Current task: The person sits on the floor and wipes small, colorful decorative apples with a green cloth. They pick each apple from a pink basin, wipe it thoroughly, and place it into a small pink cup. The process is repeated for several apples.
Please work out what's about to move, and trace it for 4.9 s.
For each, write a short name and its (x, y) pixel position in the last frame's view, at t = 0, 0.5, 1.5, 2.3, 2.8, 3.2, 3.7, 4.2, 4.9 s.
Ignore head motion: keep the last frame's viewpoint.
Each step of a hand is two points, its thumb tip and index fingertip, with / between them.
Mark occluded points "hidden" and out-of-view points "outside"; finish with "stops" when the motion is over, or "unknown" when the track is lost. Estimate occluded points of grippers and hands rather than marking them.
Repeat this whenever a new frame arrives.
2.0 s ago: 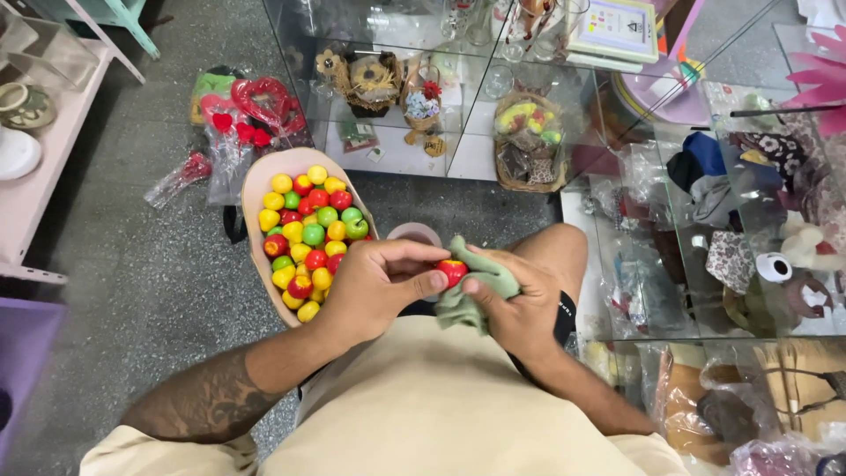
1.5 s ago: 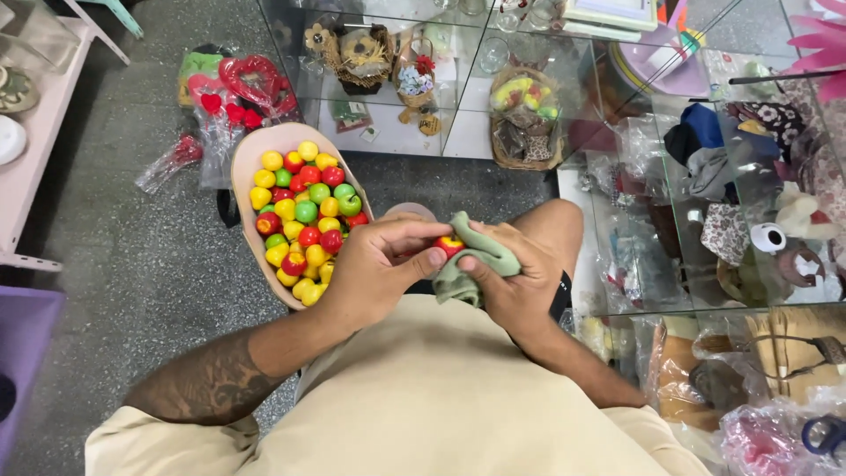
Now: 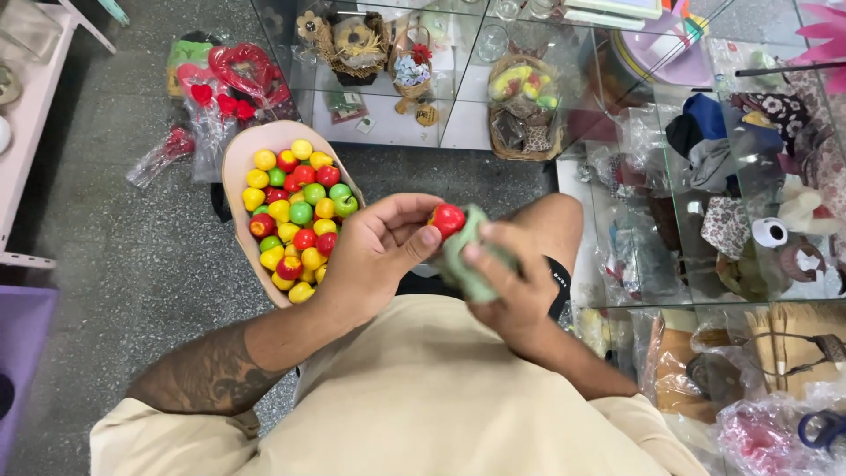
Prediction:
green cloth: (472, 258) (484, 246) (526, 220) (472, 257) (481, 252) (474, 258) (481, 254) (473, 236) (479, 236)
small red decorative apple: (447, 219) (451, 234) (455, 231) (465, 243) (463, 238) (458, 247) (462, 247) (447, 230) (449, 230)
left hand: (436, 228)/(439, 198) (445, 240)/(454, 209) (454, 242)/(451, 208) (461, 254)/(464, 222) (451, 238)/(454, 219) (459, 262)/(457, 225) (458, 259)/(457, 224) (453, 239)/(451, 212) (451, 242)/(451, 214)
right hand: (459, 269)/(464, 250) (483, 271)/(479, 255) (580, 188)/(517, 168) (476, 275)/(475, 203) (477, 251)/(488, 207) (450, 280)/(476, 213) (475, 270)/(476, 211) (448, 248)/(458, 198) (486, 216)/(471, 189)

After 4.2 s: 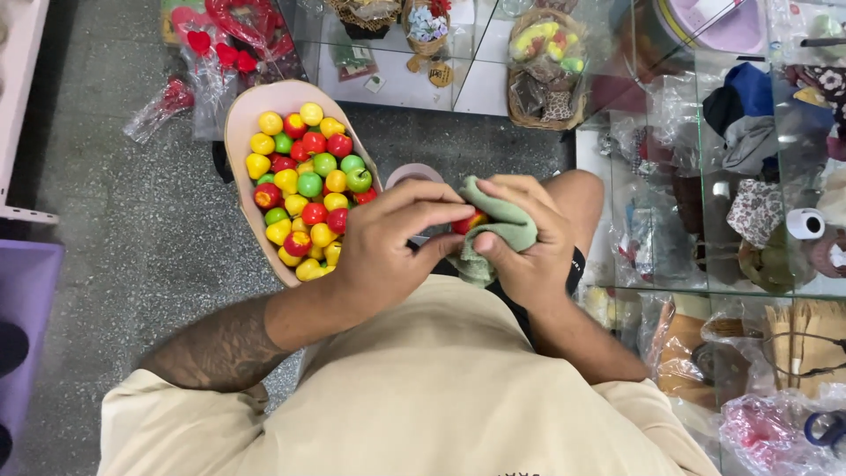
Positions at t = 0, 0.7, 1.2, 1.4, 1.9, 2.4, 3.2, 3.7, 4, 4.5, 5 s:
green cloth: (496, 227) (501, 227) (493, 241) (494, 245) (518, 222) (481, 226) (459, 207) (483, 214) (476, 215) (486, 205) (486, 234)
small red decorative apple: (468, 221) (470, 222) (470, 219) (478, 231) (465, 212) (451, 186) (438, 181) hidden hidden hidden hidden
small red decorative apple: (338, 221) (338, 221) (338, 221) (338, 221) (338, 221) hidden hidden hidden (348, 220) (336, 175) (455, 215)
left hand: (474, 231)/(474, 202) (472, 236)/(474, 205) (455, 215)/(467, 189) (465, 229)/(480, 192) (446, 207)/(469, 190) (441, 196)/(445, 162) (366, 195)/(360, 176) (355, 212)/(355, 203) (348, 236)/(346, 212) (348, 194)/(332, 153) (459, 232)/(454, 188)
right hand: (468, 240)/(480, 183) (512, 207)/(496, 173) (480, 238)/(501, 203) (449, 270)/(507, 199) (569, 237)/(545, 162) (469, 194)/(467, 158) (446, 190)/(459, 169) (484, 184)/(488, 184) (474, 188)/(478, 184) (490, 183)/(483, 175) (492, 245)/(516, 178)

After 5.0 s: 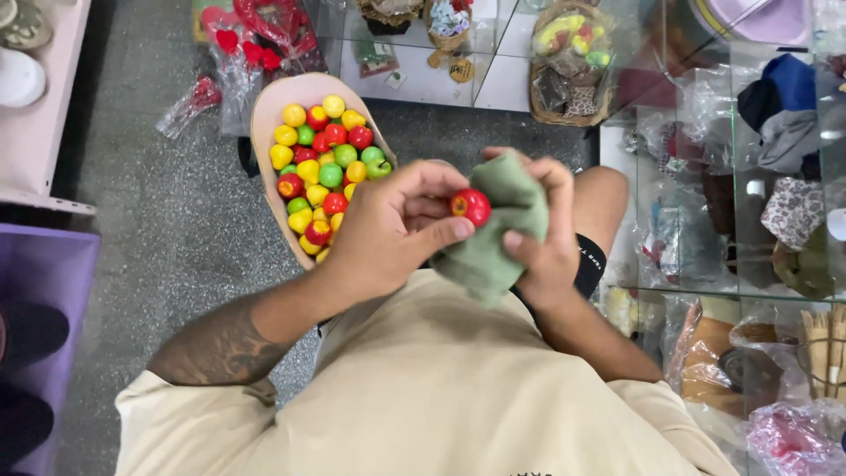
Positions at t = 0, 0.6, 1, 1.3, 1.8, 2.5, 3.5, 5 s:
green cloth: (500, 227) (540, 240) (499, 242) (503, 244) (501, 252) (493, 238) (502, 231) (507, 247)
small red decorative apple: (469, 208) (484, 230) (481, 231) (483, 235) (486, 241) (473, 224) (494, 213) (495, 230)
left hand: (473, 224)/(468, 180) (489, 248)/(475, 209) (490, 246)/(478, 207) (478, 244)/(476, 212) (488, 249)/(484, 217) (470, 225)/(475, 195) (481, 215)/(487, 194) (497, 248)/(487, 207)
right hand: (506, 238)/(532, 171) (598, 239)/(588, 173) (500, 265)/(519, 183) (512, 254)/(519, 183) (517, 257)/(512, 207) (504, 236)/(502, 212) (519, 219)/(506, 169) (506, 264)/(504, 193)

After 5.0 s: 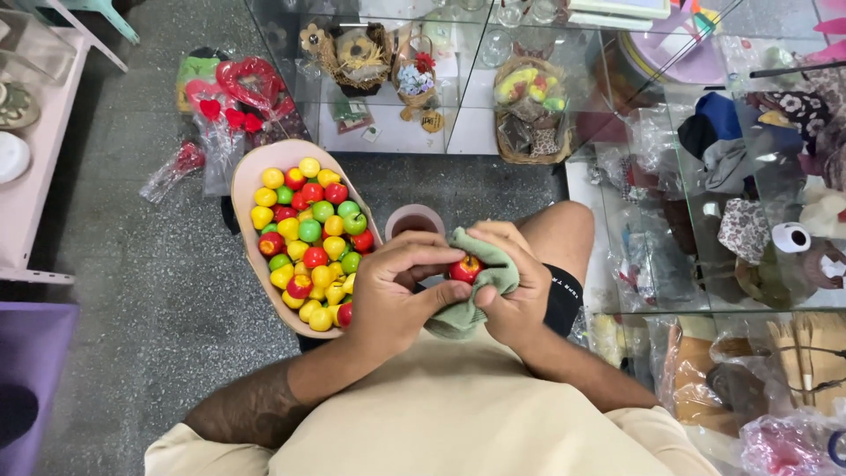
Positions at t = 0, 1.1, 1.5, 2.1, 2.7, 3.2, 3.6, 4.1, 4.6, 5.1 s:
left hand: (469, 286)/(457, 249) (458, 279)/(456, 254) (463, 286)/(462, 260) (466, 284)/(460, 258) (454, 288)/(448, 266) (454, 284)/(456, 264) (448, 280)/(457, 257) (463, 289)/(461, 260) (458, 284)/(452, 243) (463, 294)/(455, 257)
right hand: (478, 300)/(472, 235) (483, 289)/(474, 239) (491, 291)/(475, 244) (485, 298)/(484, 236) (486, 292)/(481, 237) (491, 280)/(477, 248) (495, 276)/(479, 248) (470, 298)/(474, 243) (471, 290)/(500, 249) (488, 291)/(486, 250)

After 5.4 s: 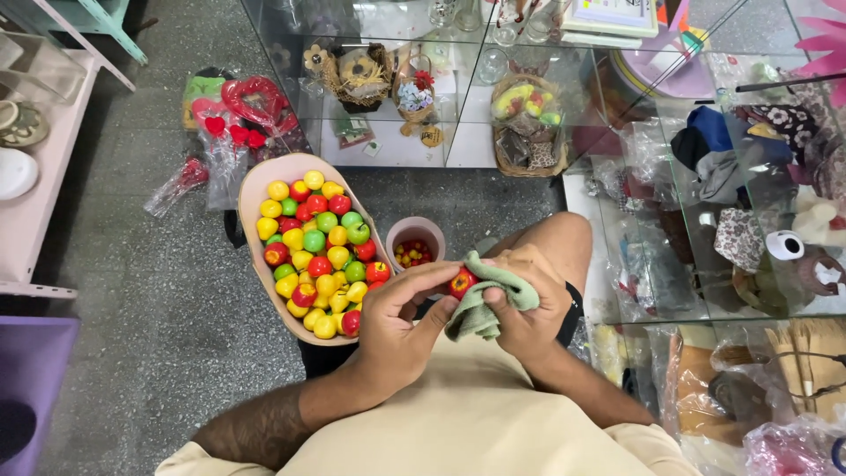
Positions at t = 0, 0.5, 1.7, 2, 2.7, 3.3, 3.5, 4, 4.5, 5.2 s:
small red decorative apple: (463, 283) (463, 281) (462, 294) (467, 299) (457, 278) (457, 294) (463, 304) (465, 295) (467, 285) (456, 284)
left hand: (457, 299)/(457, 269) (449, 294)/(456, 259) (469, 303)/(471, 278) (474, 315)/(465, 286) (449, 287)/(449, 258) (447, 284)/(461, 270) (462, 298)/(464, 279) (462, 290)/(467, 276) (461, 295)/(460, 268) (449, 295)/(462, 255)
right hand: (488, 292)/(484, 265) (488, 287)/(483, 259) (481, 283)/(480, 254) (477, 283)/(470, 256) (467, 299)/(473, 253) (461, 314)/(481, 275) (455, 316)/(474, 279) (486, 310)/(482, 273) (469, 307)/(473, 252) (456, 307)/(476, 266)

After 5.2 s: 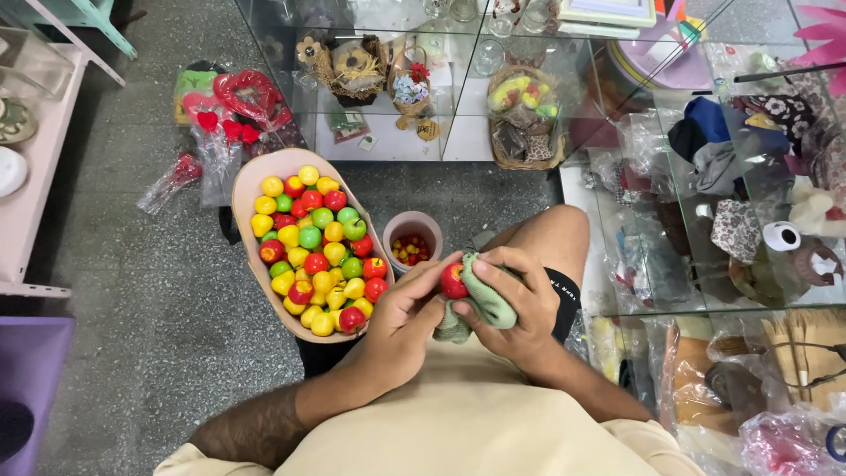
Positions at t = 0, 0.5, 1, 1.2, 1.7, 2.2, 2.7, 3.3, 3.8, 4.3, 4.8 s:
green cloth: (481, 297) (495, 295) (475, 293) (486, 294) (488, 315) (492, 311) (493, 300) (479, 294) (481, 295) (485, 299) (487, 303)
small red decorative apple: (455, 279) (460, 283) (453, 283) (459, 286) (468, 306) (464, 297) (463, 288) (462, 287) (463, 288) (463, 290) (464, 295)
left hand: (447, 290)/(461, 250) (454, 292)/(456, 259) (458, 293)/(454, 265) (462, 297)/(458, 269) (475, 315)/(474, 283) (451, 288)/(467, 272) (468, 303)/(464, 267) (464, 295)/(458, 271) (463, 301)/(459, 277) (461, 297)/(454, 275) (474, 306)/(469, 279)
right hand: (455, 303)/(475, 261) (493, 302)/(502, 258) (461, 304)/(469, 261) (481, 293)/(480, 257) (492, 304)/(481, 279) (474, 317)/(488, 282) (506, 322)/(501, 262) (477, 308)/(471, 250) (476, 307)/(470, 256) (491, 282)/(471, 261) (488, 289)/(480, 267)

